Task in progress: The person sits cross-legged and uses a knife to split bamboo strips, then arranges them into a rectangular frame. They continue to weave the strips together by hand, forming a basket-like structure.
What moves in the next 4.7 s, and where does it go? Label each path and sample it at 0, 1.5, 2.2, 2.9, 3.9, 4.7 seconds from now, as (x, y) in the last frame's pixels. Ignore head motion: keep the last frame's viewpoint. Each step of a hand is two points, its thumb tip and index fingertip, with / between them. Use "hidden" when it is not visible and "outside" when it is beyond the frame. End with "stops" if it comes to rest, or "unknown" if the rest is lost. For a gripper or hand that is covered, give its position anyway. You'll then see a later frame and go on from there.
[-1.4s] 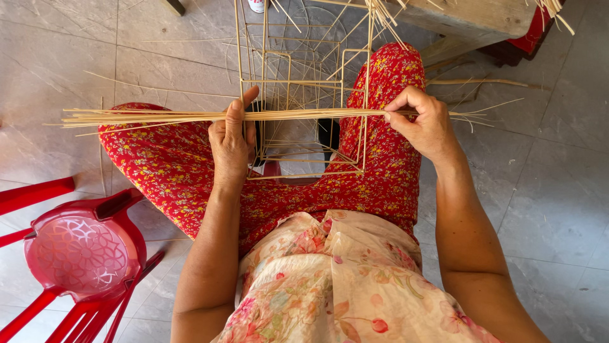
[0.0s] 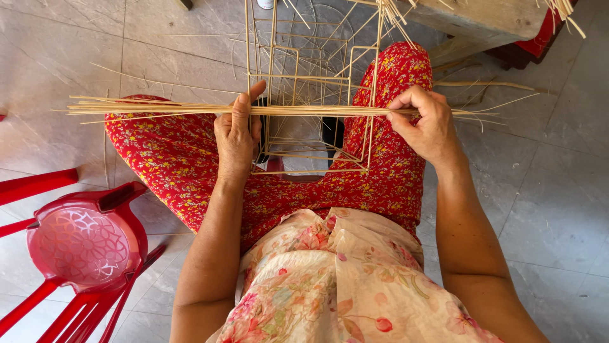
bundle of thin bamboo strips: (284, 111) (288, 112) (288, 112) (284, 112) (189, 197) (210, 158)
left hand: (240, 95)/(264, 87) (242, 96)/(266, 89) (242, 97)/(264, 90) (208, 111)/(223, 88) (120, 99)/(161, 89) (243, 108)/(256, 108)
right hand: (388, 113)/(395, 110) (400, 113)/(406, 110) (402, 115)/(407, 111) (397, 100)/(402, 97) (252, 144)/(251, 143) (235, 109)/(246, 101)

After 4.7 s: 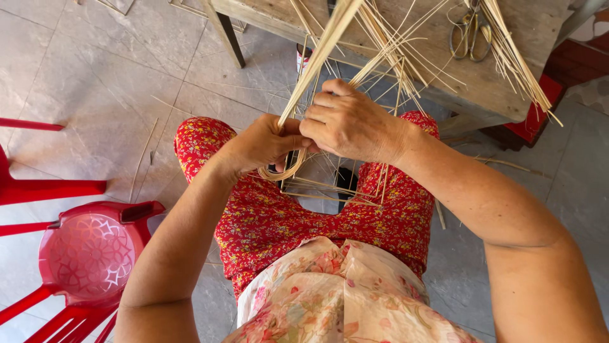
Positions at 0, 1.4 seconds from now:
left hand: (311, 141)/(318, 144) (296, 117)/(306, 127)
right hand: (307, 141)/(320, 135) (457, 52)/(474, 38)

